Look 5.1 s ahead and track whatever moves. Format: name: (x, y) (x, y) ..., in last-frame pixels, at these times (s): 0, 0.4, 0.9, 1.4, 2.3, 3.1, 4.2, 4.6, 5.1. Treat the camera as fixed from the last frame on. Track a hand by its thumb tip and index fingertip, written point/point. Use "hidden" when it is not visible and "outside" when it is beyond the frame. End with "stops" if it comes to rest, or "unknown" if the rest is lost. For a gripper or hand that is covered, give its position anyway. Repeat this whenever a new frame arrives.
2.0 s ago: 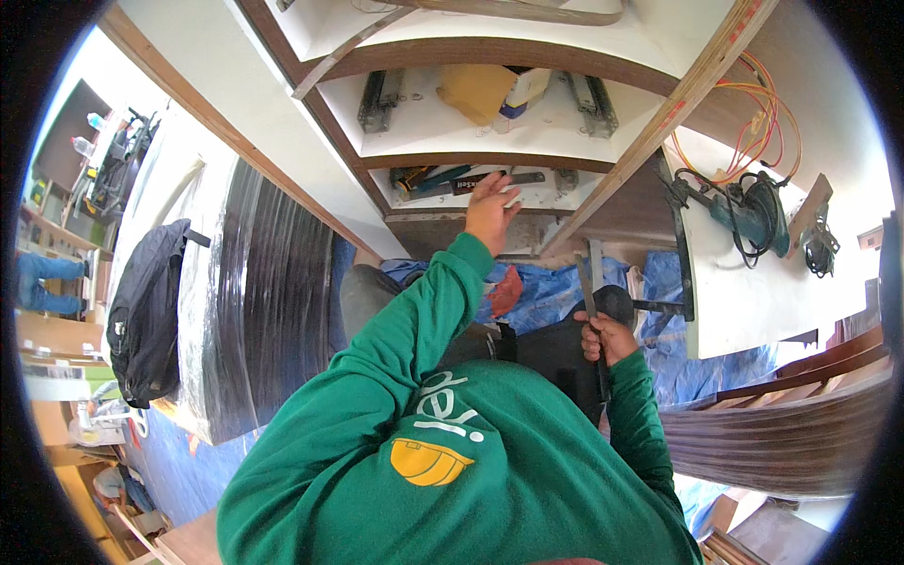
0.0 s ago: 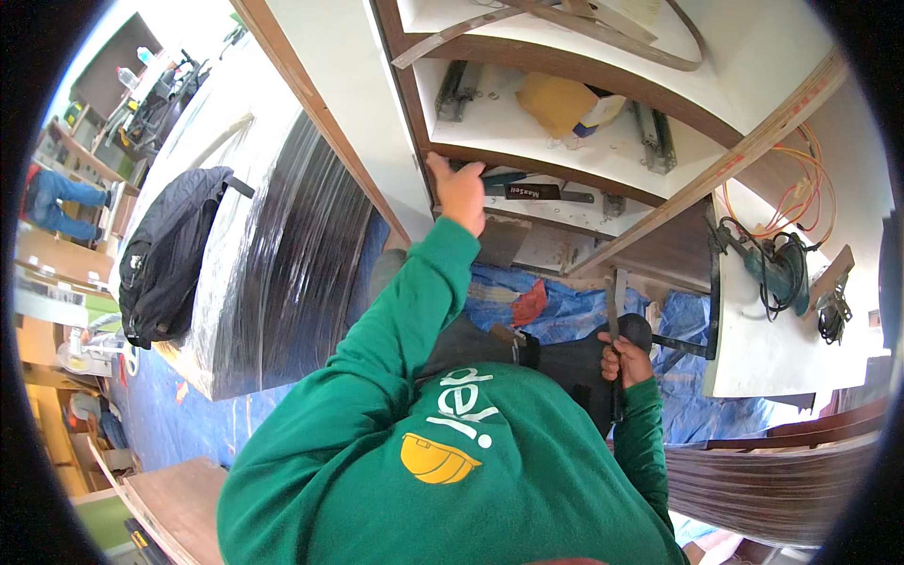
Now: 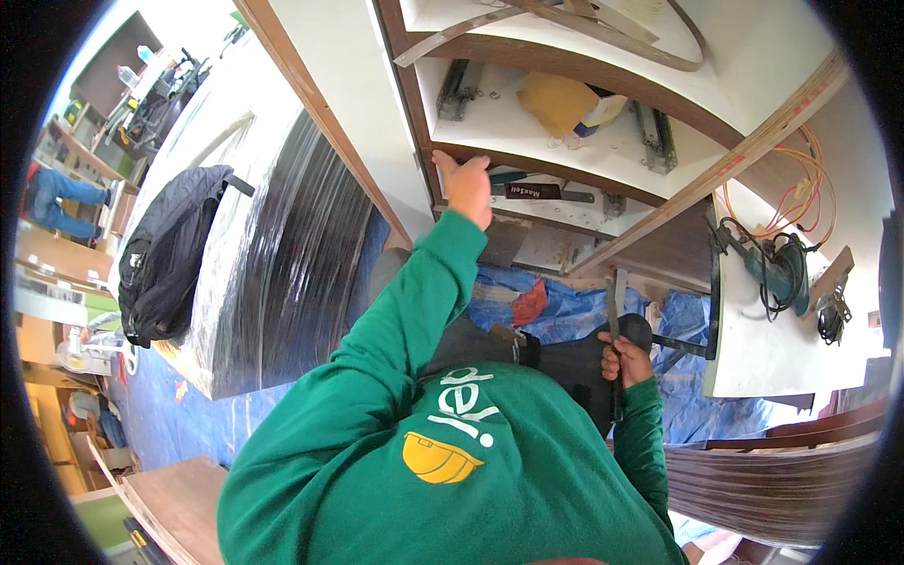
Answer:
left hand: (481, 159)/(440, 150) (490, 165)/(497, 176) (406, 246)/(390, 241) (465, 204)/(462, 192) (482, 122)/(462, 147) (465, 134)/(468, 139) (513, 154)/(516, 156) (492, 152)/(497, 155) (456, 149)/(459, 152)
right hand: (619, 341)/(603, 336) (620, 337)/(605, 332) (624, 334)/(608, 331) (622, 327)/(607, 328) (623, 325)/(606, 326) (618, 320)/(602, 321) (624, 325)/(606, 326) stops

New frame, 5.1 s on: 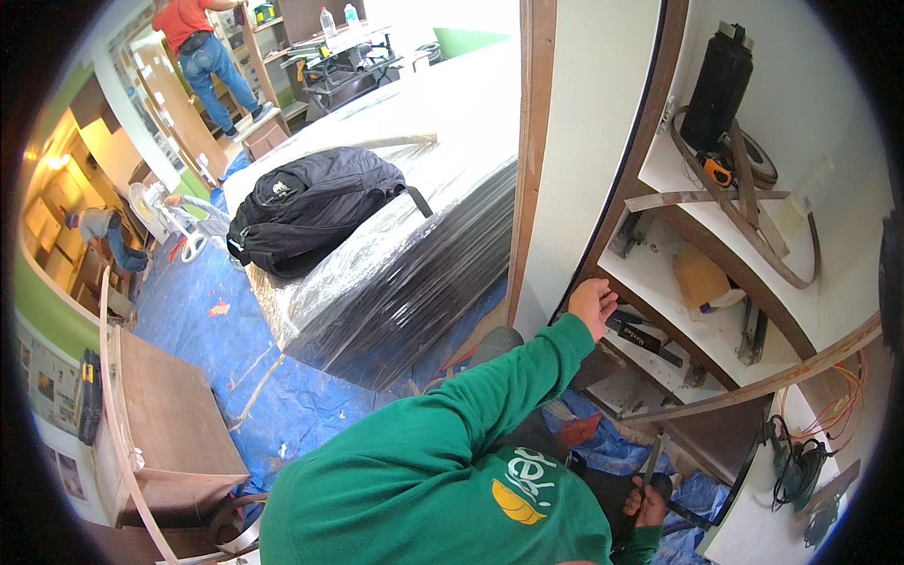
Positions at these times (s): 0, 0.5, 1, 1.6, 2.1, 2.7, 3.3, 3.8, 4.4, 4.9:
flat metal file with black handle: (646, 484) (645, 482) (645, 481) (644, 485) (618, 393) (563, 319) (567, 310) (574, 311) (605, 317) (626, 334)
left hand: (602, 280)/(602, 284) (594, 277)/(595, 279) (595, 281)/(597, 283) (608, 293)/(611, 293) (591, 338)/(590, 347) (551, 350)/(557, 314) (560, 335)/(567, 300) (568, 336)/(573, 308) (594, 339)/(602, 314) (618, 358)/(626, 336)
right hand: (653, 484)/(637, 480) (653, 484)/(637, 479) (652, 482)/(637, 479) (646, 487)/(637, 479) (615, 393)/(606, 389) (567, 303)/(562, 305) (567, 296)/(560, 298) (573, 296)/(565, 298) (605, 298)/(596, 300) (619, 324)/(618, 327)

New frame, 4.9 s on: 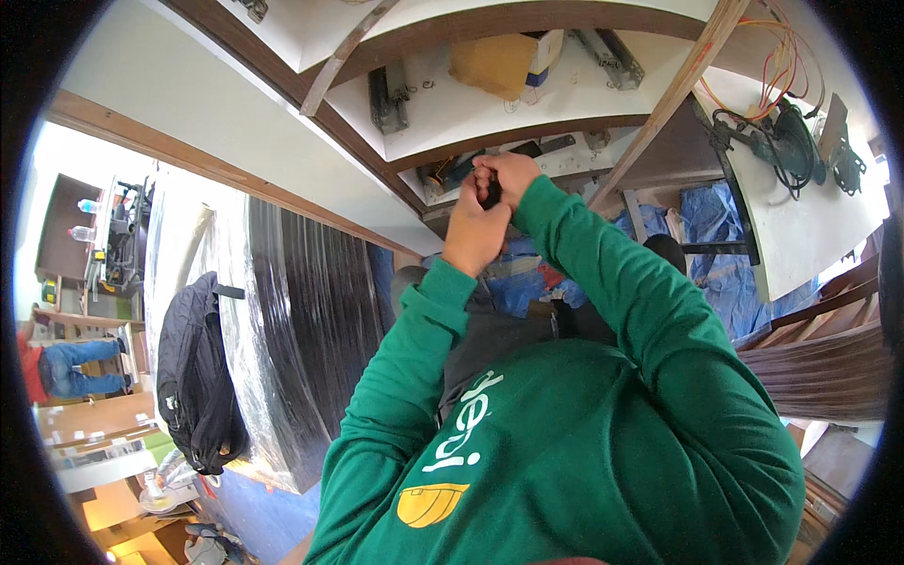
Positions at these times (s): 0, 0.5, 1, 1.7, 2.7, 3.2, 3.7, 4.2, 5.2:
flat metal file with black handle: (489, 177) (599, 258) (604, 270) (598, 268) (599, 267) (600, 276) stops
left hand: (501, 210)/(490, 181) (449, 151)/(440, 139) (421, 149)/(428, 152) (480, 151)/(486, 147) (586, 138)/(590, 131) (613, 131)/(613, 125) (589, 133)/(590, 129) (619, 131)/(616, 128) (623, 133)/(628, 128)
right hand: (475, 173)/(477, 176) (592, 258)/(589, 265) (599, 271)/(595, 277) (594, 271)/(588, 276) (591, 271)/(590, 278) (591, 273)/(590, 279) (591, 269)/(587, 277) stops

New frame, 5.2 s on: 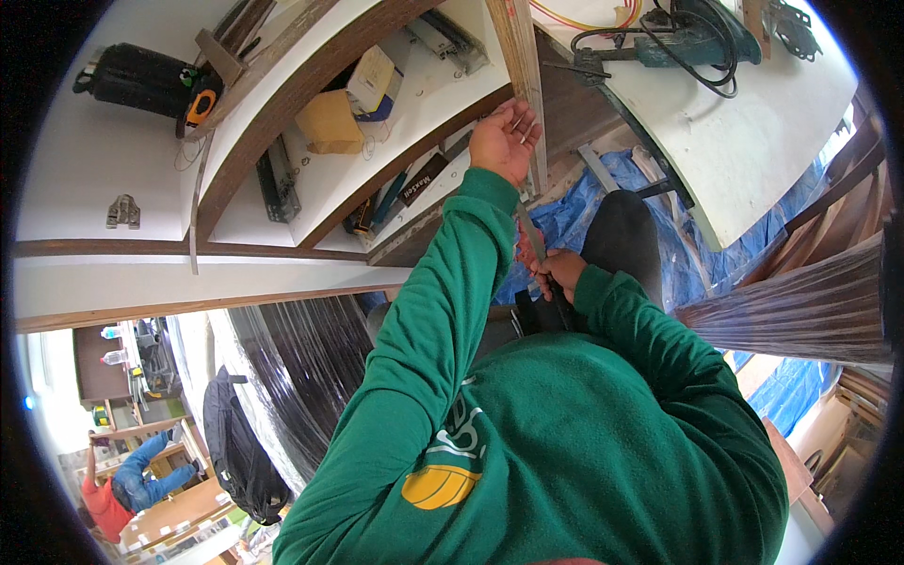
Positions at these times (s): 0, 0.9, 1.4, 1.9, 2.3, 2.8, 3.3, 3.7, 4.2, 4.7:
flat metal file with black handle: (544, 260) (542, 257) (542, 257) (542, 257) (539, 257) (539, 256) (533, 255) (534, 217) (508, 202) (506, 175)
left hand: (506, 111)/(512, 101) (458, 133)/(464, 126) (462, 126)/(469, 122) (455, 130)/(464, 125) (461, 130)/(468, 124) (470, 126)/(478, 117) (520, 123)/(520, 112) (463, 131)/(448, 133) (437, 133)/(445, 89) (427, 124)/(429, 79)
right hand: (533, 263)/(532, 261) (535, 266)/(534, 260) (536, 263)/(536, 265) (537, 263)/(536, 267) (533, 264)/(535, 265) (532, 265)/(533, 265) (530, 259)/(529, 265) (537, 228)/(527, 232) (501, 203)/(500, 218) (492, 185)/(503, 197)

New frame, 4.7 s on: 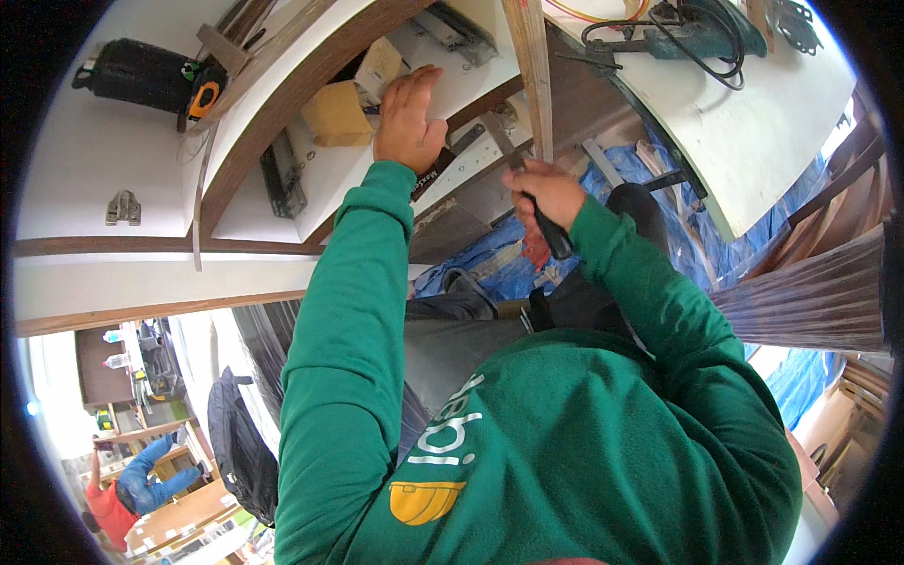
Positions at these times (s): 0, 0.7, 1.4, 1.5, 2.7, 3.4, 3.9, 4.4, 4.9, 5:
flat metal file with black handle: (517, 167) (505, 151) (498, 182) (496, 174) (524, 137) (543, 160) (561, 170) (569, 160) (567, 148) (570, 140)
right hand: (503, 178)/(514, 189) (484, 150)/(495, 160) (481, 176)/(492, 183) (480, 178)/(492, 185) (508, 140)/(524, 147) (542, 172)/(543, 175) (569, 188)/(563, 193) (569, 179)/(578, 193) (564, 161)/(571, 173) (565, 156)/(571, 167)

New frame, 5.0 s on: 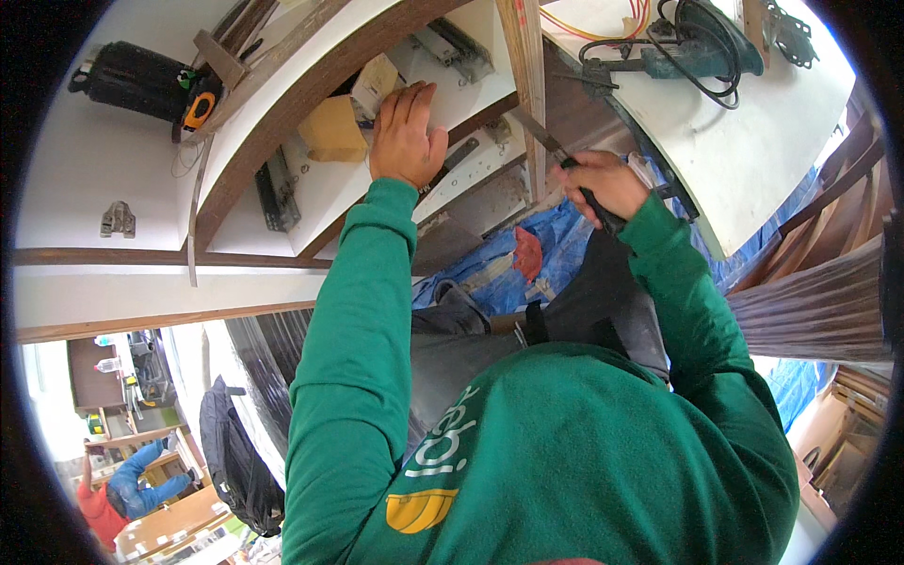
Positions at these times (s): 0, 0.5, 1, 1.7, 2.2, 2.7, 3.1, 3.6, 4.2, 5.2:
flat metal file with black handle: (564, 158) (552, 148) (514, 149) (502, 170) (495, 199) (594, 242) (598, 242) (589, 242) (587, 235) (587, 234)
left hand: (438, 126)/(432, 88) (438, 127)/(433, 87) (436, 125)/(435, 86) (434, 122)/(429, 84) (447, 125)/(438, 87) (509, 107)/(481, 51) (462, 142)/(454, 94) (465, 159)/(472, 162) (501, 119)/(503, 113) (483, 136)/(482, 128)
right hand: (559, 174)/(565, 184) (544, 161)/(552, 172) (503, 153)/(515, 163) (494, 184)/(504, 195) (495, 214)/(506, 219) (602, 274)/(598, 265) (606, 274)/(599, 263) (599, 273)/(593, 264) stops

